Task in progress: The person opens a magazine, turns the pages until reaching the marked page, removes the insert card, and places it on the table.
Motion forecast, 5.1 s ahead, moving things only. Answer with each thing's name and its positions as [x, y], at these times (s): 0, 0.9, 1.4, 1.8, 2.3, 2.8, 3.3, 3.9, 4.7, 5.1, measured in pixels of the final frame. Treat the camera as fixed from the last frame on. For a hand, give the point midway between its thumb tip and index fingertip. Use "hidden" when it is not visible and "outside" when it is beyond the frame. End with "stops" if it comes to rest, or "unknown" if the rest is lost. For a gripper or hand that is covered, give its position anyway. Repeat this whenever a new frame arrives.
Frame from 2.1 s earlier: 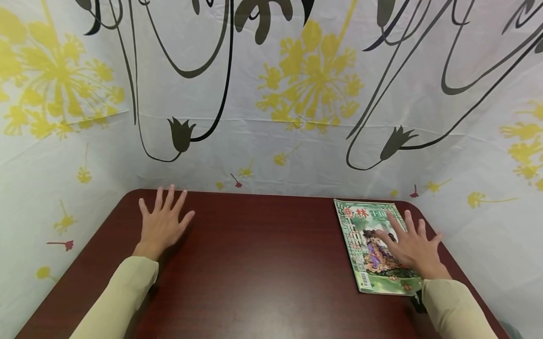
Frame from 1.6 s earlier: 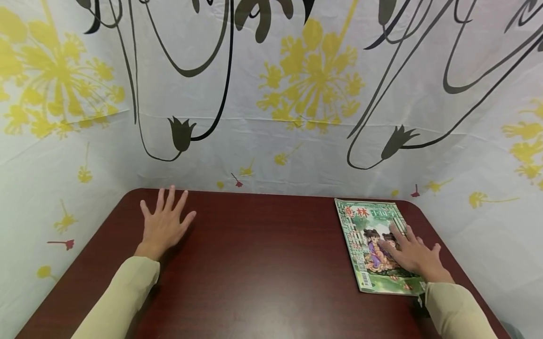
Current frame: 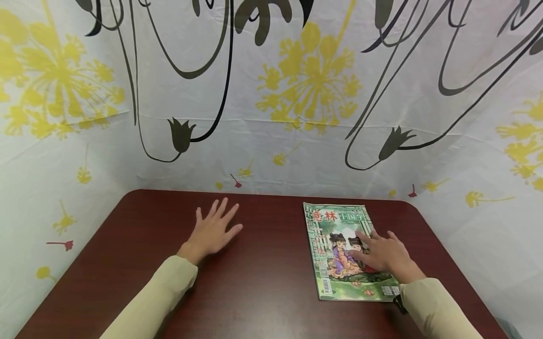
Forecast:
green illustrated magazine: [345, 249] [331, 247] [323, 248] [316, 248] [309, 248] [301, 247] [296, 246] [289, 246] stops
left hand: [244, 216] [282, 227] [296, 239] unknown
right hand: [358, 244] [344, 243] [336, 243] [330, 243] [324, 242] [319, 255] [326, 272] stops

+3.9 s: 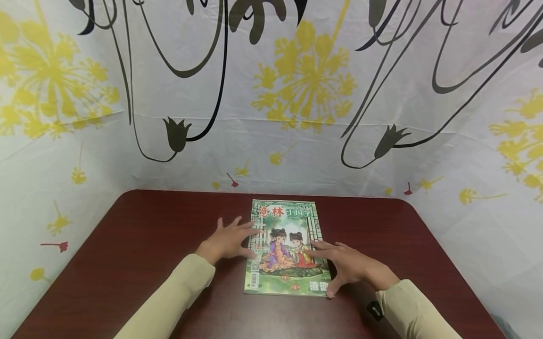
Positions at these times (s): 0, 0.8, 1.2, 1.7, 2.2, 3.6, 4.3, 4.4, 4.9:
green illustrated magazine: [285, 245] [285, 244] [285, 245] [286, 245] [286, 244] [286, 245] [284, 245] [283, 245] [269, 245]
left hand: [262, 244] [295, 269] [299, 280] [299, 281] [298, 277] [292, 249] [273, 250] [270, 251] [261, 254]
right hand: [320, 273] [320, 272] [318, 270] [319, 268] [320, 266] [326, 262] [323, 272] stops

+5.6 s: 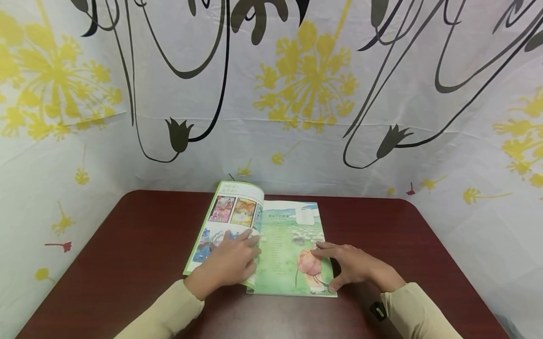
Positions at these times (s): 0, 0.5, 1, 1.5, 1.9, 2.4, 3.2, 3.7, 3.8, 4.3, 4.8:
left hand: [261, 257] [262, 258] [270, 262] [275, 267] [274, 269] [274, 260] [274, 248] [277, 255] [277, 255] [276, 259] [273, 261]
right hand: [324, 271] [323, 271] [319, 265] [317, 259] [316, 255] [327, 242] [329, 249] [323, 268] stops

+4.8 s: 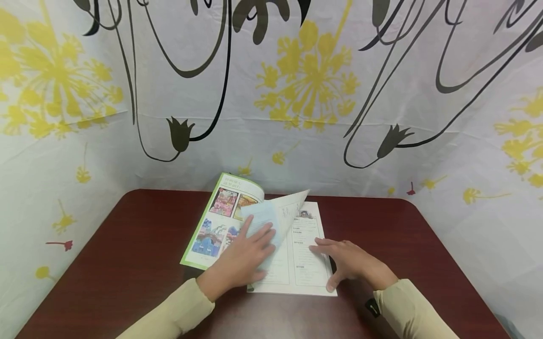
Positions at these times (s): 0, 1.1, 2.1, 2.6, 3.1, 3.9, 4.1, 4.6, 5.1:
left hand: [274, 260] [267, 258] [281, 258] [286, 272] [284, 265] [284, 255] [285, 254] [287, 255] [284, 259]
right hand: [325, 268] [324, 268] [321, 266] [316, 262] [316, 260] [325, 243] [328, 238] [328, 238] [321, 264]

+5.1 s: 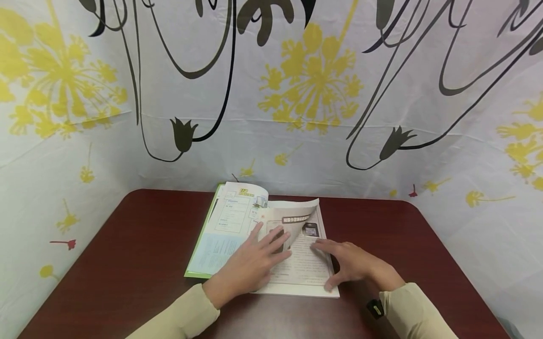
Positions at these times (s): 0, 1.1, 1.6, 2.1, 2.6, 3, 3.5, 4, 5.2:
left hand: [286, 259] [267, 264] [269, 258] [267, 255] [267, 255] [266, 255] [266, 254] [286, 265] [286, 268]
right hand: [323, 265] [324, 271] [324, 271] [323, 270] [324, 270] [323, 270] [322, 268] [320, 267] [330, 252]

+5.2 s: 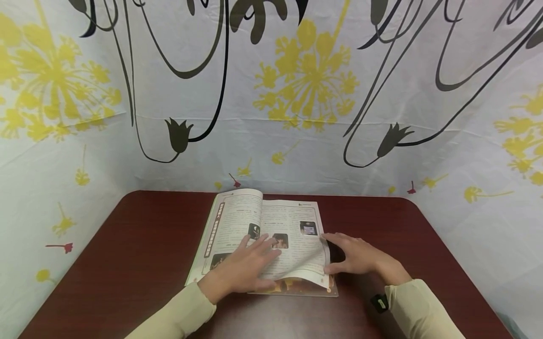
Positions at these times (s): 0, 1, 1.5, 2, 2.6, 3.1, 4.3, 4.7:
left hand: [283, 267] [289, 251] [285, 253] [275, 258] [266, 261] [265, 260] [280, 263] [285, 272]
right hand: [328, 251] [332, 246] [323, 265] [323, 268] [323, 268] [322, 268] [322, 268] [319, 264]

